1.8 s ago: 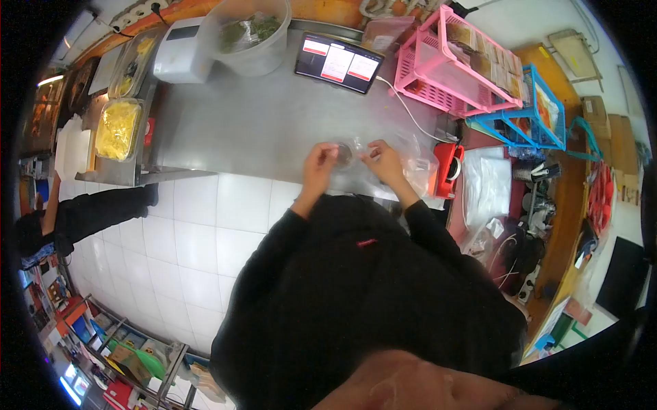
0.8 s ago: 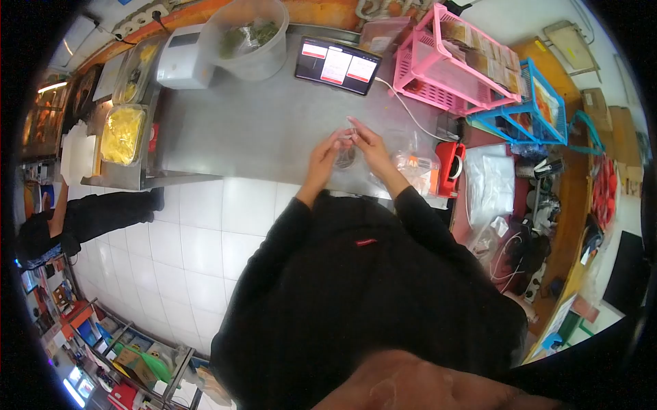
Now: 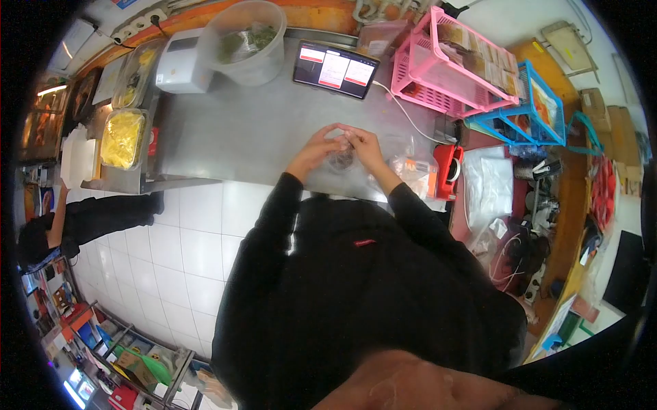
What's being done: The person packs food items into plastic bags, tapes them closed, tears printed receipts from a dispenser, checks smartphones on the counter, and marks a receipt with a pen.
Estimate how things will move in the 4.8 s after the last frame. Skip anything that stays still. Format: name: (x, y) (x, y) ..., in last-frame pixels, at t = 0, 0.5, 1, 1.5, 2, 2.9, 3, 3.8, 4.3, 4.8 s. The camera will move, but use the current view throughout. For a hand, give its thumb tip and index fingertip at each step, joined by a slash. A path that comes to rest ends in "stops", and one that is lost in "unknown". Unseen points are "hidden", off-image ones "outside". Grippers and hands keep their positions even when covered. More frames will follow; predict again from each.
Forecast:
left hand: (341, 139)/(342, 126) (344, 147)/(342, 124) (339, 139)/(340, 137) (321, 124)/(323, 127) (396, 176)/(380, 140) (409, 165)/(407, 152) (406, 169)/(404, 158) (419, 181)/(416, 172) (417, 184)/(415, 172) (407, 185)/(403, 172)
right hand: (347, 133)/(340, 128) (347, 141)/(347, 125) (348, 141)/(350, 131) (355, 166)/(355, 163) (420, 167)/(425, 152) (564, 169)/(563, 166) (571, 168)/(570, 166) (559, 159)/(557, 161) (565, 159)/(565, 158) (573, 161)/(573, 160)

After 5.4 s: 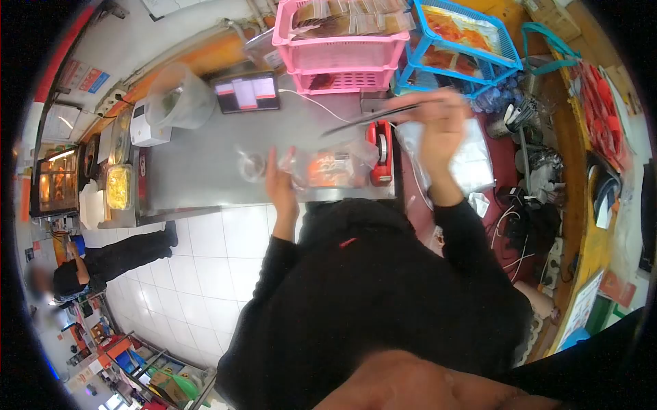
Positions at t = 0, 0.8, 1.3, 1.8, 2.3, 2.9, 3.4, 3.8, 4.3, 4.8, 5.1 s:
orange food box in a clear plastic bag: (332, 169) (328, 166) (339, 173) (318, 163) (305, 174) (321, 181) (314, 175) stops
left hand: (287, 169)/(272, 149) (242, 161)/(245, 135) (360, 161)/(359, 112) (366, 223)/(380, 176) (307, 153)/(321, 150) (342, 134)/(338, 101) (307, 158)/(308, 160) (313, 166)/(311, 169) (314, 169)/(310, 166) stops
right hand: (427, 101)/(425, 96) (366, 177)/(360, 163) (354, 178)/(363, 144) (315, 167)/(321, 155) (293, 118)/(252, 89) (329, 142)/(343, 109) (373, 103)/(373, 103) (381, 109)/(382, 109) (385, 96)/(385, 94) (381, 107)/(383, 107) (380, 107)/(382, 107)

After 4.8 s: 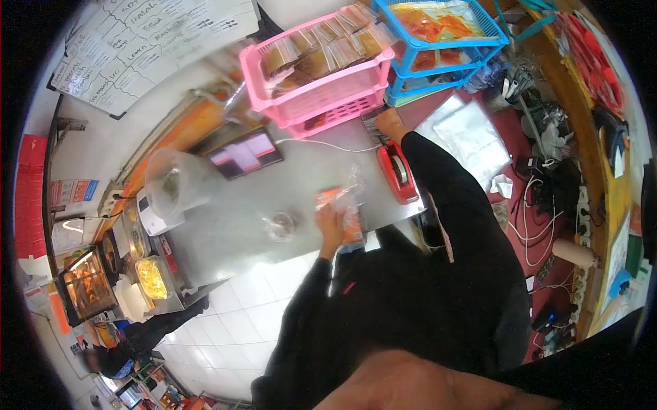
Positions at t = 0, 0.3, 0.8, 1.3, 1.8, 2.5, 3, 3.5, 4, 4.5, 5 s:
left hand: (342, 212)/(336, 208) (342, 211)/(336, 207) (340, 218)/(337, 209) (332, 222)/(336, 211) (329, 220)/(332, 210) (334, 219)/(338, 209) (337, 221)/(346, 213) (334, 222)/(341, 213) (340, 214)/(337, 210) (336, 202)/(335, 203) (335, 210)/(339, 207)
right hand: (382, 124)/(383, 123) (381, 124)/(383, 124) (395, 118)/(391, 118) (394, 115)/(396, 112) (340, 209)/(339, 200) (335, 213)/(330, 210) (334, 211)/(330, 209) (343, 211)/(339, 204) (349, 212)/(343, 200) (342, 218)/(342, 204) (343, 207)/(342, 209)

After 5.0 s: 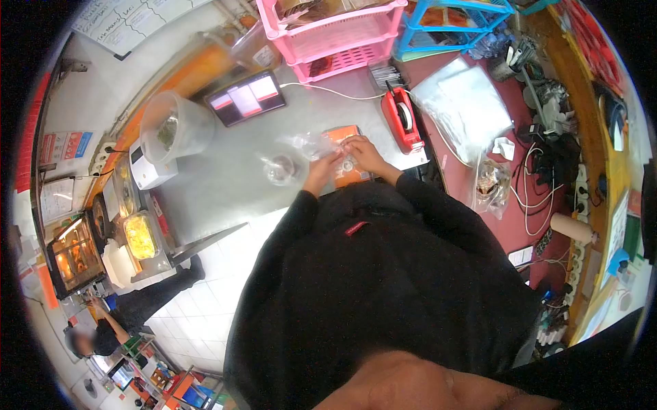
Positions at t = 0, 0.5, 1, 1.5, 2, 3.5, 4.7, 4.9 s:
dark cup in a clear plastic bag: (280, 169) (280, 169) (280, 169) (280, 169) (280, 169) (303, 167) stops
orange food box in a clear plastic bag: (348, 157) (349, 157) (348, 156) (352, 155) (354, 132) stops
left hand: (338, 150)/(342, 149) (339, 152)/(338, 147) (339, 151)/(335, 146) (340, 151)/(340, 149) (365, 145)/(360, 130) (282, 157)/(278, 153) (288, 155)/(293, 153) (290, 159)/(292, 148)
right hand: (347, 148)/(346, 150) (349, 149)/(349, 154) (348, 145)/(348, 146) (362, 152)/(361, 150) (471, 112)/(473, 113) (298, 155)/(298, 152) (301, 154)/(296, 143) (310, 151)/(303, 137)

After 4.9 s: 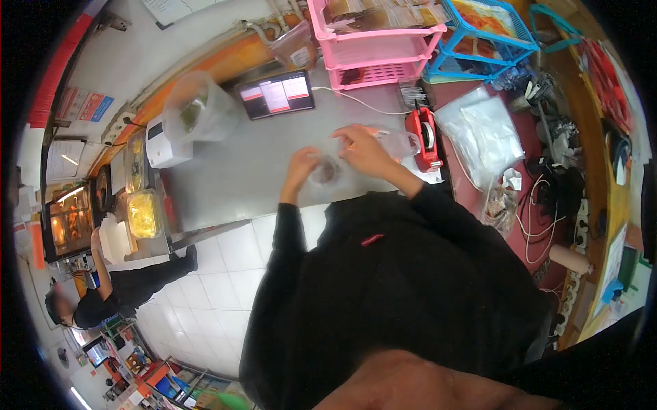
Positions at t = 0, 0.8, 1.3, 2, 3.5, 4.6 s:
dark cup in a clear plastic bag: (325, 171) (352, 167) (359, 163) (352, 166) (343, 166) (344, 168)
left hand: (316, 159)/(318, 148) (351, 148)/(347, 137) (359, 151)/(350, 139) (339, 160)/(332, 148) (334, 163)/(334, 141) (333, 165)/(324, 154)
right hand: (342, 153)/(337, 138) (369, 142)/(364, 124) (365, 167)/(357, 127) (412, 100)/(412, 97) (348, 160)/(348, 157) (347, 147)/(348, 146)

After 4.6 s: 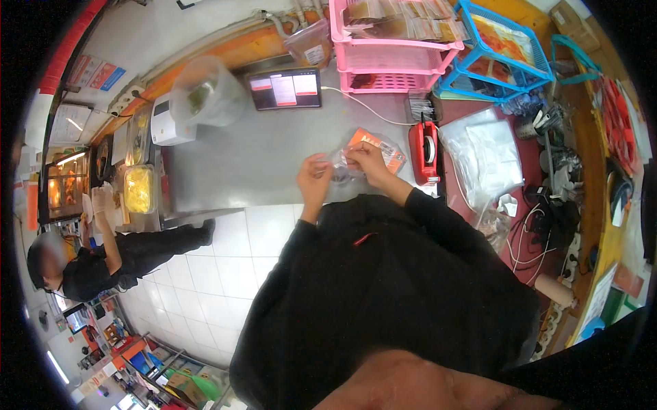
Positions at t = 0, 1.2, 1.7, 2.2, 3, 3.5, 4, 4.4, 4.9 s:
dark cup in a clear plastic bag: (341, 171) (340, 170) (341, 169) (344, 171) (340, 169) (346, 168) (333, 188) (320, 197) (338, 163)
orange food box in a clear plastic bag: (379, 153) (379, 153) (379, 153) (379, 153) (379, 153) (371, 151) (360, 113) (340, 102) (346, 119)
left hand: (331, 167)/(323, 155) (337, 155)/(341, 157) (339, 156)/(342, 159) (342, 160)/(340, 158) (347, 161)/(342, 153) (351, 178)/(337, 154) (336, 172)/(334, 161) (324, 177)/(319, 160) (321, 163)/(310, 139)
right hand: (347, 151)/(348, 150) (348, 152)/(347, 148) (346, 153)/(345, 150) (349, 156)/(348, 157) (347, 156)/(348, 154) (372, 166)/(370, 150) (378, 161)/(358, 145) (365, 161)/(337, 151) (373, 130)/(362, 119)

